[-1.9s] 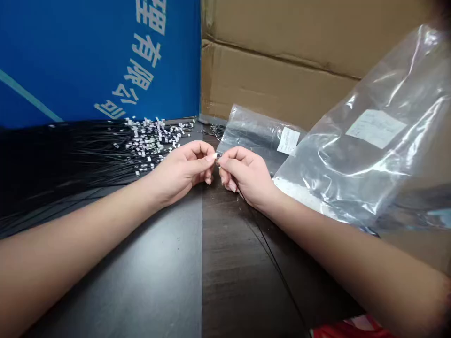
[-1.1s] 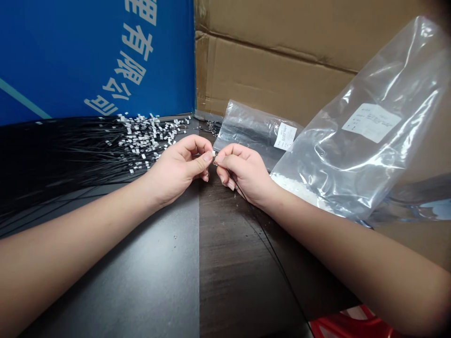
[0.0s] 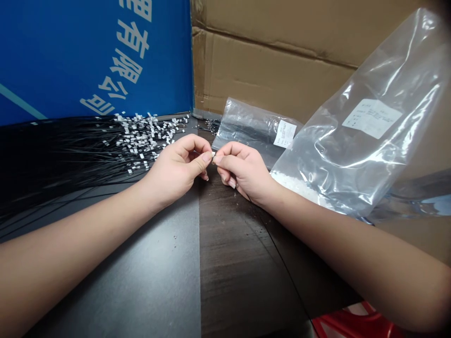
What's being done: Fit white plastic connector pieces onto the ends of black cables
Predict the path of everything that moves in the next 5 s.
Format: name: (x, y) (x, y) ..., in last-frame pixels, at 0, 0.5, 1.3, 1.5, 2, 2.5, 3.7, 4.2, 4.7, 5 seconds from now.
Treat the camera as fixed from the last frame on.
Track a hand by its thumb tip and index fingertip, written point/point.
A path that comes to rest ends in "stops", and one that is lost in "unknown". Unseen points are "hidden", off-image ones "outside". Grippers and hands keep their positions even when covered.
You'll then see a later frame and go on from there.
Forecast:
thin black cable: (267, 233) (266, 233) (262, 234) (261, 236) (262, 244) (269, 254) (270, 251) (267, 247) stops
small white plastic connector: (214, 154) (213, 154) (211, 151) (207, 147) (205, 167) hidden hidden hidden hidden hidden
left hand: (222, 155)/(210, 157) (221, 156)/(210, 158) (218, 153)/(208, 155) (216, 150)/(204, 153) (204, 166)/(200, 172) (204, 161)/(203, 156) (217, 169)/(217, 154) (213, 164)/(210, 163) (204, 161)/(201, 168) (211, 160)/(206, 165)
right hand: (212, 158)/(220, 162) (211, 157)/(220, 163) (209, 154)/(217, 161) (208, 153)/(216, 160) (208, 154)/(212, 158) (207, 163)/(208, 163) (201, 169)/(209, 173) (206, 166)/(210, 173) (202, 170)/(209, 175) (202, 167)/(209, 173)

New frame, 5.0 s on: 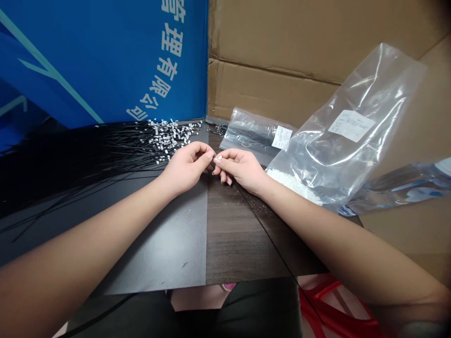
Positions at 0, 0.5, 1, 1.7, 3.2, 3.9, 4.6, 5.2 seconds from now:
left hand: (218, 154)/(214, 158) (219, 155)/(215, 156) (220, 156)/(215, 156) (219, 159)/(221, 162) (221, 159)/(222, 156) (220, 159)/(218, 160) (213, 148)/(207, 152) (219, 147)/(210, 153)

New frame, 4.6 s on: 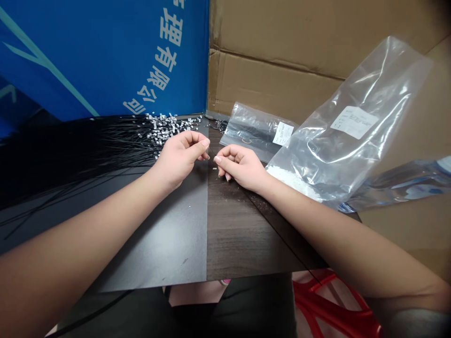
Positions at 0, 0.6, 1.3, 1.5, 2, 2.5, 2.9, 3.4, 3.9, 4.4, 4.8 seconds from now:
left hand: (214, 143)/(207, 147) (221, 142)/(211, 148) (224, 154)/(226, 152) (223, 159)/(231, 158) (224, 150)/(219, 150) (220, 148)/(216, 148) (218, 147)/(215, 147) (219, 143)/(216, 146) (218, 143)/(212, 145) (220, 145)/(213, 152) (220, 147)/(215, 153)

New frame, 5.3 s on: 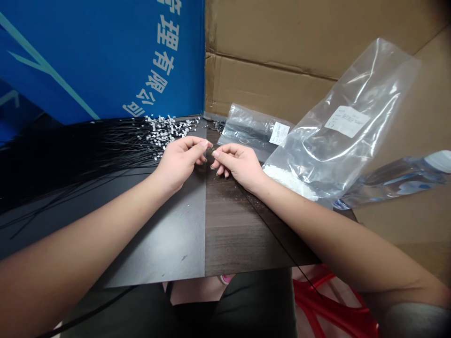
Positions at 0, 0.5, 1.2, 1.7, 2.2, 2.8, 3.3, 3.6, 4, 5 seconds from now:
thin black cable: (259, 216) (265, 214) (266, 216) (269, 209) (274, 218) stops
left hand: (211, 144)/(210, 148) (218, 168)/(219, 168) (213, 165)/(211, 166) (218, 145)/(208, 140) (225, 149)/(217, 146) (220, 151)/(215, 146) (224, 149)/(215, 145) (225, 152)/(216, 145) (222, 151)/(214, 146) (221, 149)/(216, 154)
right hand: (210, 152)/(215, 157) (218, 146)/(223, 151) (219, 143)/(224, 149) (222, 117)/(227, 129) (221, 143)/(224, 148) (220, 143)/(223, 150) (220, 144)/(223, 150) (218, 147)/(222, 153) (222, 151)/(221, 151) (222, 151)/(223, 154)

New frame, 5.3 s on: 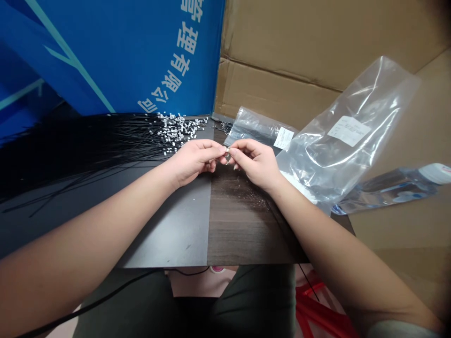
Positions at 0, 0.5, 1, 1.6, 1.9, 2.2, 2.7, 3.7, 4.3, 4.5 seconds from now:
thin black cable: (273, 214) (272, 216) (273, 218) (273, 219) (274, 219) (273, 219) (270, 215) (269, 215) (265, 216) (259, 214)
small white plastic connector: (227, 150) (222, 147) (224, 149) (225, 151) (226, 151) (223, 151) (223, 150) (224, 149) (221, 146) (220, 145)
left hand: (230, 151)/(226, 157) (225, 148)/(220, 153) (228, 152)/(224, 157) (227, 153)/(225, 158) (227, 153)/(225, 158) (224, 149)/(221, 154) (224, 150)/(221, 153) (230, 146)/(223, 157) (227, 143)/(219, 152) (225, 141)/(218, 150)
right hand: (230, 151)/(230, 155) (228, 147)/(230, 153) (225, 149)/(226, 152) (226, 148)/(228, 153) (226, 148)/(228, 154) (229, 146)/(231, 151) (227, 145)/(229, 150) (225, 148)/(227, 151) (226, 146)/(228, 151) (221, 151)/(224, 156)

